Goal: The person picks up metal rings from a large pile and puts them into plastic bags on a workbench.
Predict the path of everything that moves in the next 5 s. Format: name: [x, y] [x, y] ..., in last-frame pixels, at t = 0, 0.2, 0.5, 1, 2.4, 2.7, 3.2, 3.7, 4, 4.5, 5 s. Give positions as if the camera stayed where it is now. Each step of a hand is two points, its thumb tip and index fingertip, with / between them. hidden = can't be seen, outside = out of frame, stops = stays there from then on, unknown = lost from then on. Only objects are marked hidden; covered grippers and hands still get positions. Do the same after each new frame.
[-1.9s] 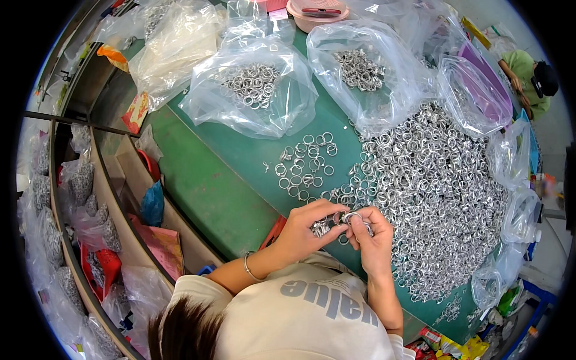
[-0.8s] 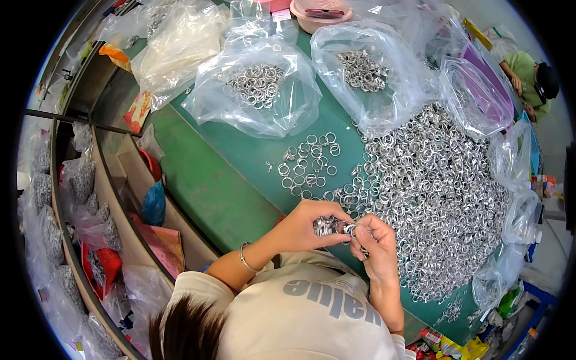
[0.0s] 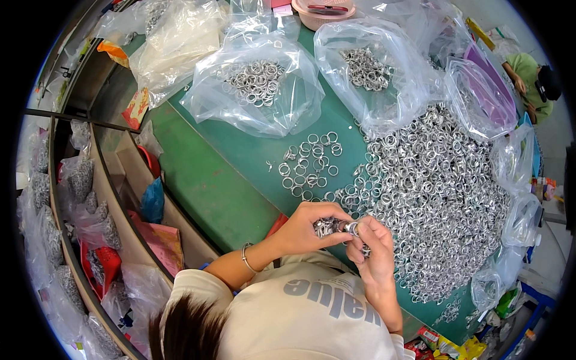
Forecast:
handful of silver rings: [325, 227] [324, 229] [321, 226] [322, 209] [283, 195] [283, 198] [280, 199] [277, 201] [278, 203] [280, 205] [271, 208]
small bunch of silver rings: hidden hidden hidden hidden hidden hidden [332, 187] [327, 187] [337, 183] [345, 188] hidden
left hand: [346, 239]/[351, 220] [346, 237]/[351, 219] [341, 234]/[346, 217] [331, 211]/[333, 195] [278, 168]/[293, 177] [280, 172]/[292, 180] unknown
right hand: [362, 223]/[356, 230] [361, 222]/[356, 229] [352, 225]/[351, 229] [348, 159]/[353, 154] [345, 184]/[344, 181] [332, 180]/[343, 178] [326, 189]/[333, 181] [324, 191]/[327, 182] [325, 188]/[329, 180] [329, 189]/[334, 188] [309, 128]/[306, 130]

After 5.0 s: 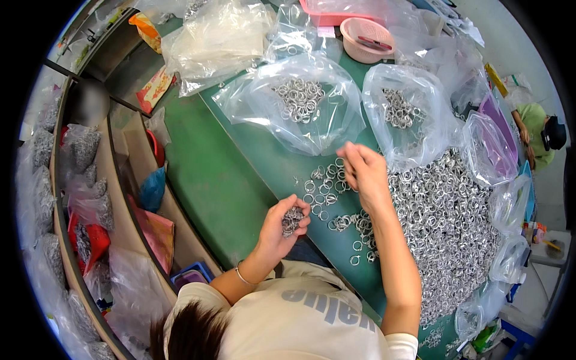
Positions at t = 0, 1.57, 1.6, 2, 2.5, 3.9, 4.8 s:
handful of silver rings: [292, 220] [298, 227] [296, 228] [297, 229] [300, 230] [306, 241] [327, 276]
left hand: [291, 196]/[301, 207] [297, 202]/[303, 218] [296, 202]/[302, 218] [298, 203]/[304, 219] [300, 203]/[305, 220] [310, 216]/[315, 231] [342, 262]/[348, 271]
right hand: [341, 153]/[337, 154] [340, 187]/[341, 177] [340, 188]/[341, 179] [348, 192]/[352, 181] [346, 178]/[350, 166] [368, 260]/[367, 255] [370, 257]/[385, 240]

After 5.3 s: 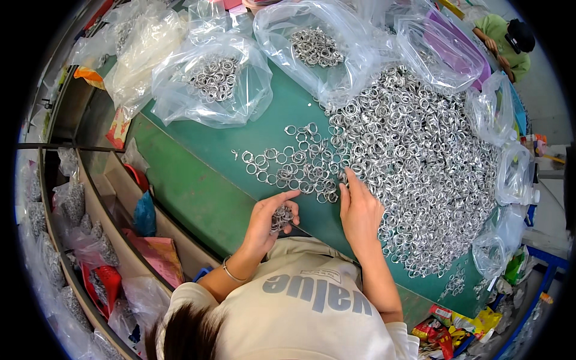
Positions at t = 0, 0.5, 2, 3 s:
right hand: [340, 190]/[344, 172] [335, 182]/[333, 175] [335, 168]/[340, 168] [496, 270]/[500, 271]

